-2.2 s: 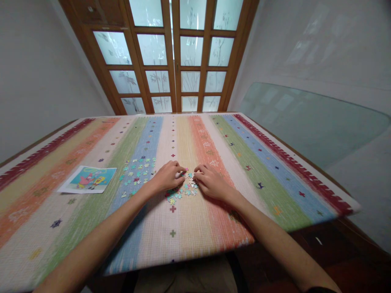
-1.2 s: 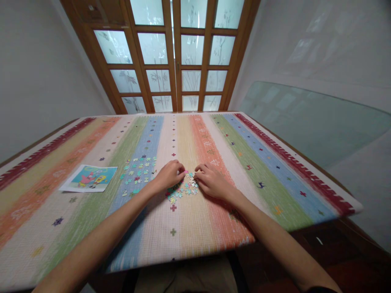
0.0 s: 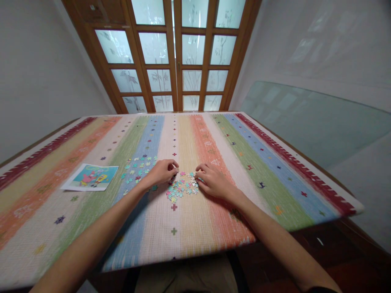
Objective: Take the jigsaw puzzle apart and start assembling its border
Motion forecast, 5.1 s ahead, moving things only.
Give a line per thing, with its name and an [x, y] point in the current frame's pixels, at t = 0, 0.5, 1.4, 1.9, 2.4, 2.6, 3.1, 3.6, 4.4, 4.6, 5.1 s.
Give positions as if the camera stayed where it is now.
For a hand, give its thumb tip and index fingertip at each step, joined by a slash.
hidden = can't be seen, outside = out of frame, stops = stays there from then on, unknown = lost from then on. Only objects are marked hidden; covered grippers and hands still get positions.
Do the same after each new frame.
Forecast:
small turquoise puzzle piece: [177, 168] [146, 159] [125, 168] [119, 170] [120, 169] [119, 168] [122, 172] [121, 173] [123, 176] [121, 176] hidden
left hand: [178, 171]/[178, 171] [148, 161]/[142, 163] [123, 168]/[120, 169] [118, 169]/[115, 168] [120, 170]/[118, 163] [118, 170]/[118, 161] [122, 186]/[124, 170] [121, 187]/[125, 173] [122, 185]/[124, 176] [123, 185]/[123, 177] [165, 174]/[166, 175]
right hand: [199, 181]/[196, 183] [199, 179]/[197, 182] [198, 176]/[198, 180] [199, 176]/[198, 180] [203, 172]/[201, 174] [203, 171]/[201, 174] [204, 171]/[202, 174] [206, 171]/[204, 174] [209, 175]/[205, 178] stops

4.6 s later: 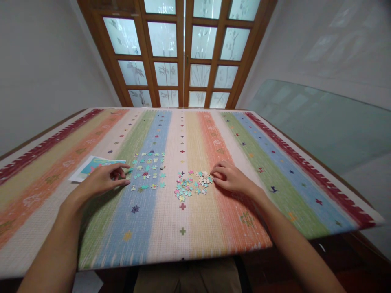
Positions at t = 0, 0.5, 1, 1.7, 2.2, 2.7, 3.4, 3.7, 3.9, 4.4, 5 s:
small green puzzle piece: hidden hidden hidden [206, 165] [169, 159] [143, 159] [130, 159] [130, 159] [125, 167] [124, 188] [124, 188]
left hand: [130, 180]/[130, 172] [174, 172]/[175, 172] [206, 173]/[205, 175] [206, 167]/[204, 168] [170, 163]/[167, 157] [147, 166]/[136, 155] [133, 161]/[122, 147] [133, 163]/[125, 151] [126, 170]/[122, 166] [126, 187]/[121, 184] [145, 173]/[143, 172]

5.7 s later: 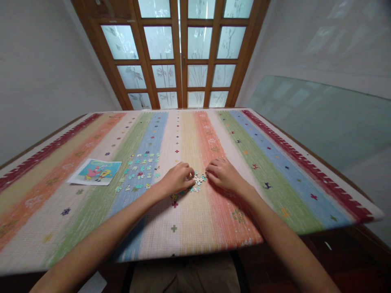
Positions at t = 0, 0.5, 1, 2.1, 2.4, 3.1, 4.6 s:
left hand: [194, 180]/[192, 180] [190, 179]/[189, 181] [188, 179]/[190, 181] [198, 181]/[198, 186] [196, 179]/[200, 181] [205, 182]/[200, 181] [194, 180]/[196, 180]

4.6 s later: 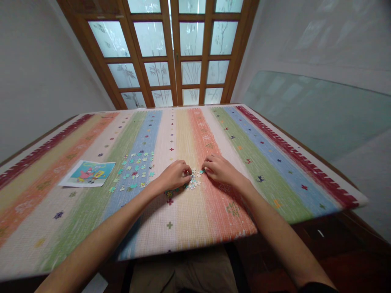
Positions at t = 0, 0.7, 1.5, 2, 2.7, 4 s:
small dark multicolored puzzle piece: hidden hidden [159, 153] [159, 163] hidden hidden
pile of colorful puzzle pieces: [192, 181] [192, 181] [192, 181] [192, 181] [192, 181] [159, 186]
left hand: [189, 177]/[191, 177] [193, 178]/[191, 179] [161, 157]/[160, 154] [159, 163]/[157, 161] [156, 160]/[162, 160] [155, 162]/[161, 155]
right hand: [206, 169]/[202, 172] [207, 169]/[203, 172] [207, 169]/[205, 172] [208, 169]/[206, 172] [207, 169]/[206, 172] [170, 198]/[172, 170]

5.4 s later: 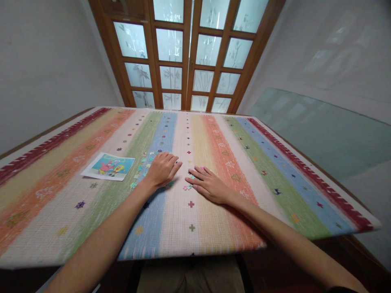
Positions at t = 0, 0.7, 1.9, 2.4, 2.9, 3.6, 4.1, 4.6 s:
pile of colorful puzzle pieces: [194, 184] [204, 180] [222, 175] [224, 169] [226, 166] [229, 163] stops
left hand: [180, 164]/[180, 164] [180, 164]/[180, 161] [180, 165]/[180, 163] [178, 164]/[179, 163] [178, 164]/[178, 163] [175, 159]/[174, 158] [172, 156]/[171, 156] [138, 139]/[143, 144]
right hand: [194, 188]/[185, 181] [192, 179]/[191, 168] [212, 177]/[205, 170] [217, 171]/[209, 165] [219, 166]/[213, 158] stops

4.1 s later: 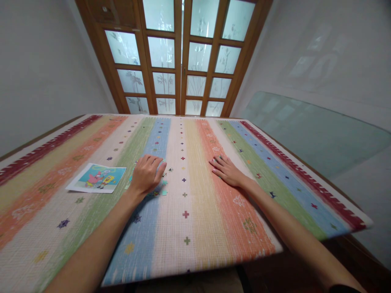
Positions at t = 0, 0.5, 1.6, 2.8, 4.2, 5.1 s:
left hand: [164, 164]/[164, 163] [129, 148]/[134, 152] [120, 161]/[121, 161] [138, 165]/[142, 161] [197, 236]/[195, 234] [155, 196]/[152, 200]
right hand: [213, 171]/[209, 163] [214, 170]/[209, 162] [214, 167]/[209, 162] [226, 162]/[223, 159] [202, 195]/[195, 196] [202, 195]/[195, 197]

